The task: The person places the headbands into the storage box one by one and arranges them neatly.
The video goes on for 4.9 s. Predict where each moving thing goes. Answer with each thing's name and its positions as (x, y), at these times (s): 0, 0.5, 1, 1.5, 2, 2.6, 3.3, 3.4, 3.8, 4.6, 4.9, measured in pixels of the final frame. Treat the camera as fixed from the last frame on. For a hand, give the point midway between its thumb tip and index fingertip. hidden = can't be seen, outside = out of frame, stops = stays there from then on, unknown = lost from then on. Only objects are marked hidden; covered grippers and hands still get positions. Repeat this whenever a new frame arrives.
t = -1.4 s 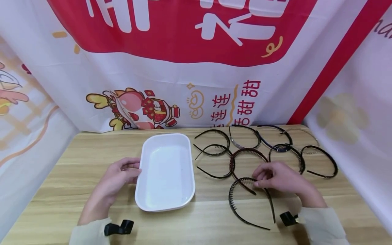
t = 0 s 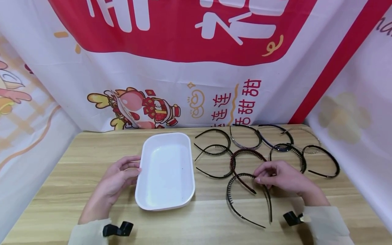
thin black toothed headband: (249, 197) (244, 192) (240, 188) (229, 174) (206, 161) (176, 158) (166, 165) stops
right hand: (251, 178) (250, 174) (247, 171) (239, 159) (218, 149) (187, 147) (173, 151) stops

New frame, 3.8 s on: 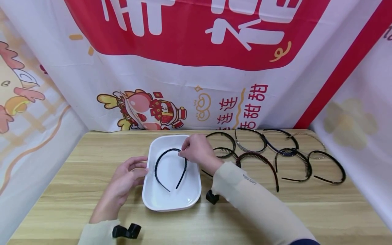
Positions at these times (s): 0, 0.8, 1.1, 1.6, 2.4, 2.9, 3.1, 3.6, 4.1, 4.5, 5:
right hand: (178, 153) (180, 155) (180, 154) (180, 153) (215, 161) (244, 156) (253, 155) (261, 157) stops

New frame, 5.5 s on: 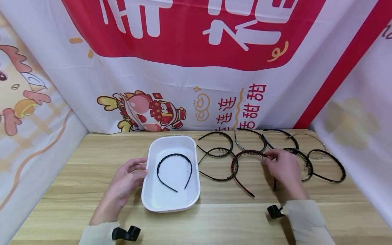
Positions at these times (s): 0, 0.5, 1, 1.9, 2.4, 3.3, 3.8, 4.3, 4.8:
dark red toothed headband: (254, 171) (253, 170) (255, 170) (254, 170) (255, 168) (252, 162) (249, 160) (242, 160) (226, 158)
right hand: (261, 156) (261, 154) (262, 151) (261, 152) (261, 151) (262, 149) (260, 147) (254, 148) (239, 147)

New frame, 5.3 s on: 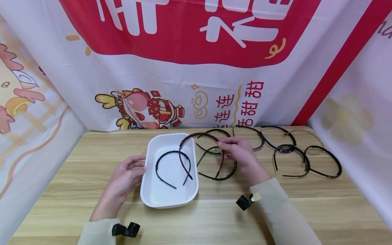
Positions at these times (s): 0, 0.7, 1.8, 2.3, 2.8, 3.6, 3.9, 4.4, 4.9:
dark red toothed headband: (202, 154) (183, 166) (173, 176) (173, 176) (172, 177) (171, 169) stops
right hand: (215, 142) (193, 147) (181, 156) (186, 156) (183, 158) (183, 149) (183, 149) (183, 148) (180, 146)

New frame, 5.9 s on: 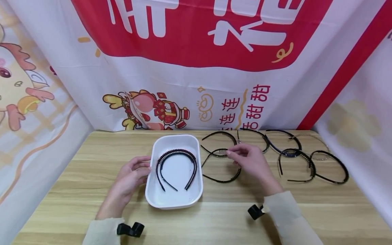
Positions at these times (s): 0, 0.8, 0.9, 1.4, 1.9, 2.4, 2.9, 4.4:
right hand: (225, 152) (237, 160) (237, 162) (236, 164) (236, 165) (236, 165) (238, 164) (240, 159)

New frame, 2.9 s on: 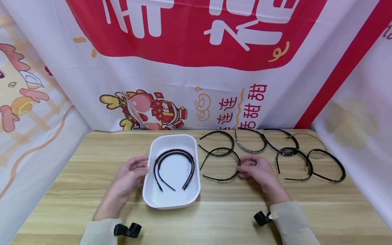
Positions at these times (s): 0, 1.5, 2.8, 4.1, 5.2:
black comb headband: (221, 164) (221, 159) (220, 153) (175, 158) (174, 163)
right hand: (235, 163) (237, 158) (234, 148) (186, 144) (182, 147)

